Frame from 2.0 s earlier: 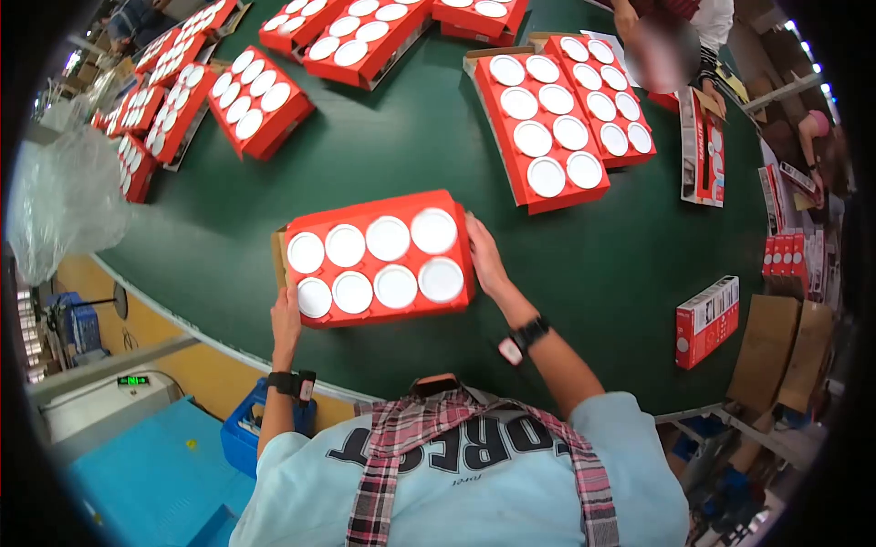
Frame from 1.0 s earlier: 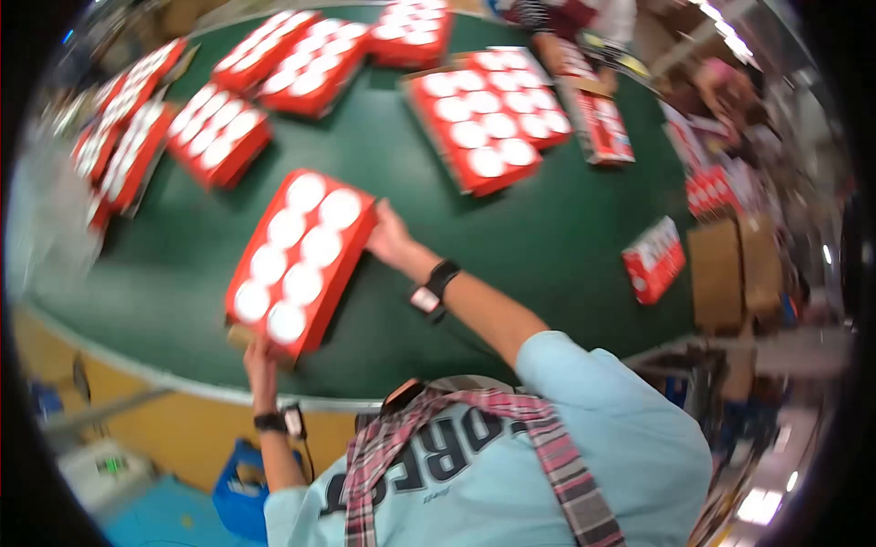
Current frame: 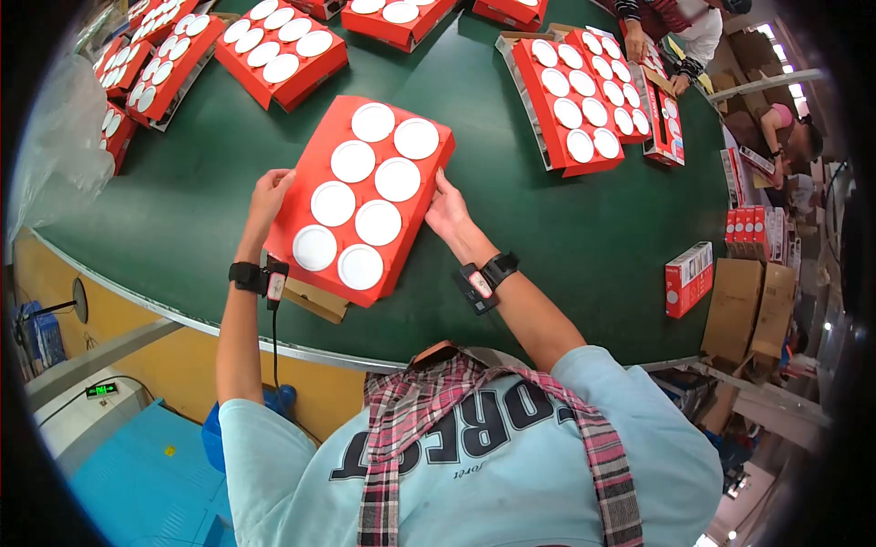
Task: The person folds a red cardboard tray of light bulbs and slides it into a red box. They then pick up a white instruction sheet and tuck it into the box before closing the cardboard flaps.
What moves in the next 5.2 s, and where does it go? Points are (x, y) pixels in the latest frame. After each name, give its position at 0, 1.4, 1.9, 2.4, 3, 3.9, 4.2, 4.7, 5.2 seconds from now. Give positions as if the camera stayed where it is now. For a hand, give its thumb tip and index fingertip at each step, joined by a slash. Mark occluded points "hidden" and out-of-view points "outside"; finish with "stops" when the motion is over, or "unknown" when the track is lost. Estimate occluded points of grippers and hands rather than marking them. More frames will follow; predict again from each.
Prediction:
red cardboard tray of light bulbs: (361, 196) (497, 259) (495, 262) (500, 263) (510, 267) stops
red Xanlite box: (312, 298) (312, 298) (312, 298) (312, 298) (349, 216) (298, 203) (364, 236) (381, 234) (337, 187)
white instruction sheet: hidden (352, 198) (352, 198) (352, 198) (256, 214) (195, 267) stops
left hand: (293, 170)/(292, 176) (469, 275)/(467, 267) (469, 277)/(467, 268) (406, 257)/(401, 250) (228, 253)/(223, 255) (231, 298)/(223, 277) (300, 330)/(314, 315) (354, 310)/(352, 299) (318, 269)/(318, 262)
right hand: (440, 166)/(422, 167) (515, 216)/(548, 192) (537, 215)/(549, 199) (512, 216)/(520, 195) (383, 218)/(397, 211) (346, 211)/(335, 204) (384, 252)/(395, 223) (395, 309)/(397, 290) (391, 255)/(395, 242)

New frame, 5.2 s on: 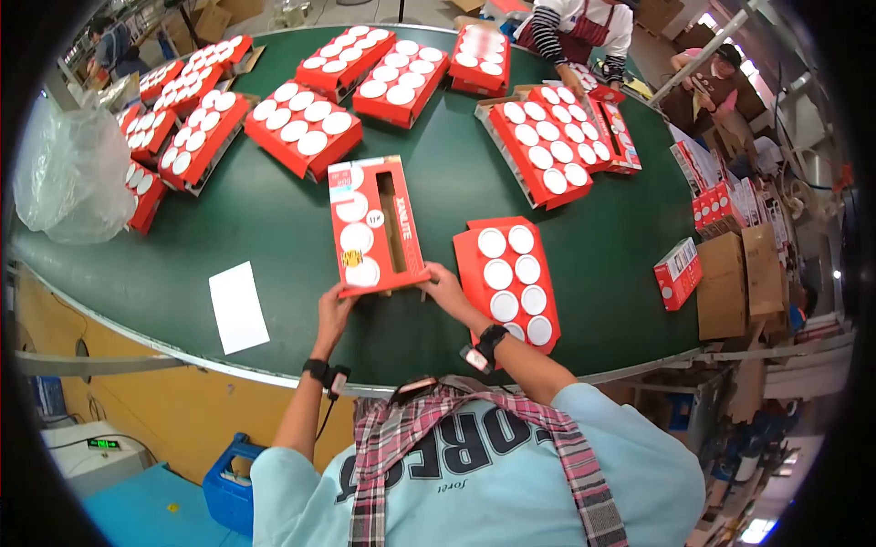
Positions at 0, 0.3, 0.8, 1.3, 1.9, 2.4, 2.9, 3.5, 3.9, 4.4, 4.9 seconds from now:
red cardboard tray of light bulbs: (509, 284) (509, 284) (509, 284) (509, 284) (509, 284) (509, 284) (509, 284) (505, 290) (513, 294) (510, 314) (444, 370)
red Xanlite box: (374, 224) (360, 210) (361, 202) (360, 215) (354, 229) (349, 226) (348, 225) (362, 230) stops
left hand: (359, 295)/(357, 291) (347, 273)/(346, 271) (347, 262)/(347, 262) (350, 277)/(325, 260) (349, 305)/(336, 286) (334, 271)/(322, 276) (335, 269)/(326, 272) (493, 303)/(466, 287) (504, 286)/(489, 287) (483, 313)/(488, 315) (403, 376)/(409, 371)
right hand: (415, 281)/(417, 273) (403, 258)/(404, 250) (403, 246)/(403, 244) (409, 265)/(417, 234) (412, 282)/(410, 250) (398, 246)/(407, 251) (422, 249)/(427, 246) (553, 262)/(553, 259) (546, 262)/(538, 265) (548, 284)/(534, 285) (481, 336)/(468, 340)

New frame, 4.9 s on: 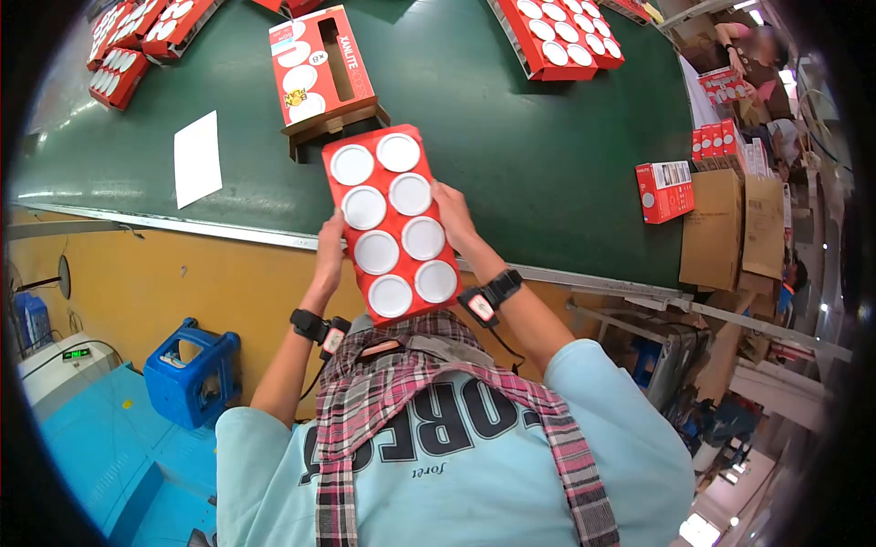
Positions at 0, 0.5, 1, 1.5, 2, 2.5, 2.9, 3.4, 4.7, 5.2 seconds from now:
red cardboard tray of light bulbs: (391, 222) (367, 221) (380, 196) (369, 181) (366, 173) (360, 172) (358, 175) (356, 181) (366, 135) (351, 33)
red Xanlite box: (323, 74) (323, 74) (323, 74) (323, 74) (323, 74) (323, 74) (325, 65) (328, 68) (368, 107) (354, 69)
left hand: (337, 211)/(350, 214) (312, 215)/(325, 217) (328, 191)/(337, 200) (320, 167)/(329, 179) (317, 156)/(322, 170) (303, 145)/(310, 169) (297, 147)/(294, 153) (291, 155)/(295, 143) (265, 144)/(267, 161) (262, 48)/(271, 43)
right hand: (435, 181)/(421, 187) (405, 173)/(398, 186) (413, 152)/(405, 157) (406, 139)/(396, 147) (402, 129)/(397, 142) (393, 124)/(390, 135) (397, 116)/(400, 111) (404, 114)/(390, 101) (475, 121)/(462, 111) (457, 22)/(447, 14)

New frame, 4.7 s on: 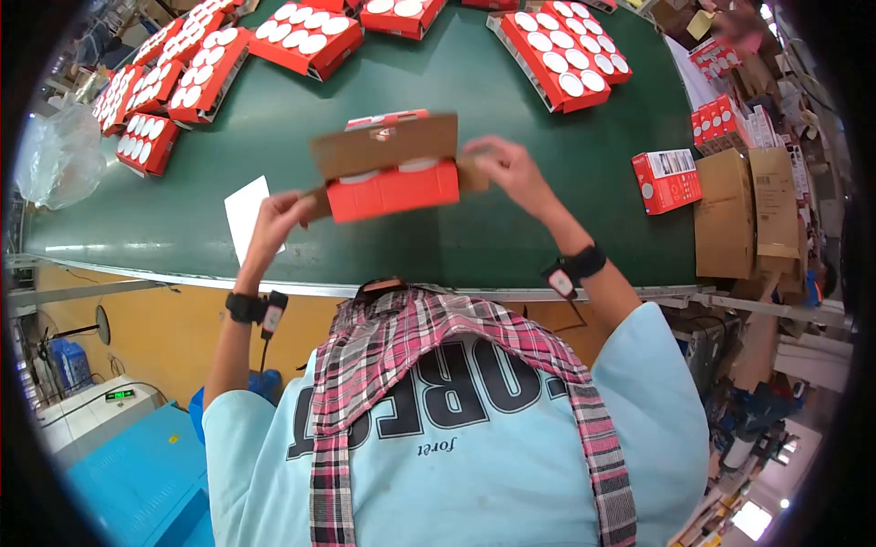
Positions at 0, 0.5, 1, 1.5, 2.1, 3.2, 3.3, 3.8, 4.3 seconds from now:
red cardboard tray of light bulbs: (393, 186) (363, 101) (362, 99) (334, 101) (344, 101) (301, 117) (296, 112) (280, 130) (280, 130)
red Xanlite box: (390, 161) (369, 127) (365, 120) (343, 109) (350, 110) (312, 131) (306, 122) (308, 117) (308, 125)
white instruction sheet: (248, 215) (248, 215) (248, 215) (248, 215) (248, 215) (248, 215) (248, 215) (269, 234) (281, 234)
left hand: (310, 202)/(312, 215) (292, 123)/(297, 115) (305, 93)/(308, 90) (272, 94)/(280, 94) (284, 85)/(272, 72) (249, 126)/(253, 111) (256, 137)/(254, 113) (262, 220)/(246, 192) (259, 222)/(244, 193)
right hand: (480, 163)/(468, 155) (450, 79)/(441, 71) (406, 76)/(415, 67) (375, 73)/(391, 84) (380, 66)/(389, 61) (405, 76)/(389, 69) (404, 77)/(389, 72) (428, 77)/(408, 72) (451, 67)/(414, 65)

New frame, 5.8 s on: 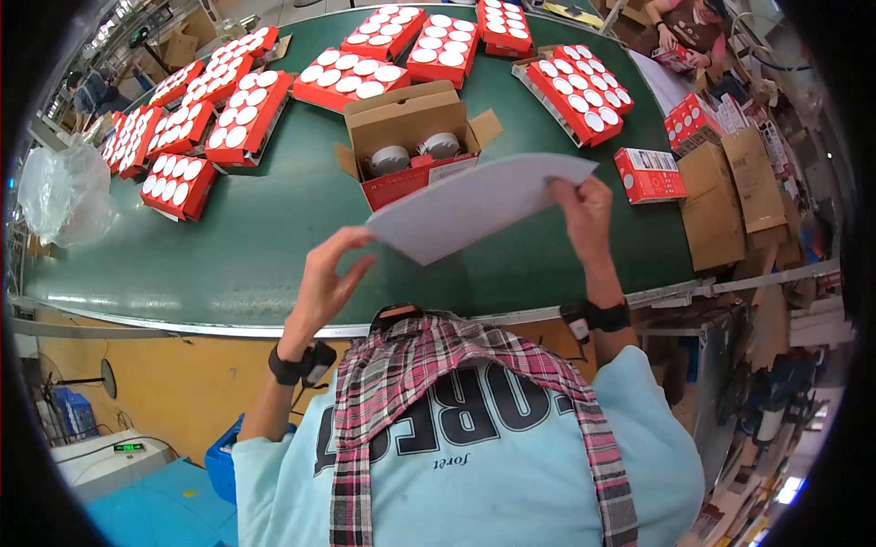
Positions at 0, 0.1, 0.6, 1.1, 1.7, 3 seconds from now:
red Xanlite box: (415, 153) (415, 153) (426, 178) (429, 167) (424, 166) (465, 148)
white instruction sheet: (472, 205) (505, 160) (447, 102) (446, 123) (444, 119) hidden
left hand: (372, 260)/(375, 234) (380, 227)/(380, 197) (386, 192)/(393, 169) (379, 192)/(398, 170) (376, 194)/(399, 173) (374, 186)/(383, 174)
right hand: (551, 181)/(545, 174) (580, 147)/(575, 141) (520, 76)/(507, 61) (475, 81)/(453, 80) (459, 73)/(437, 72) (506, 137)/(504, 132)

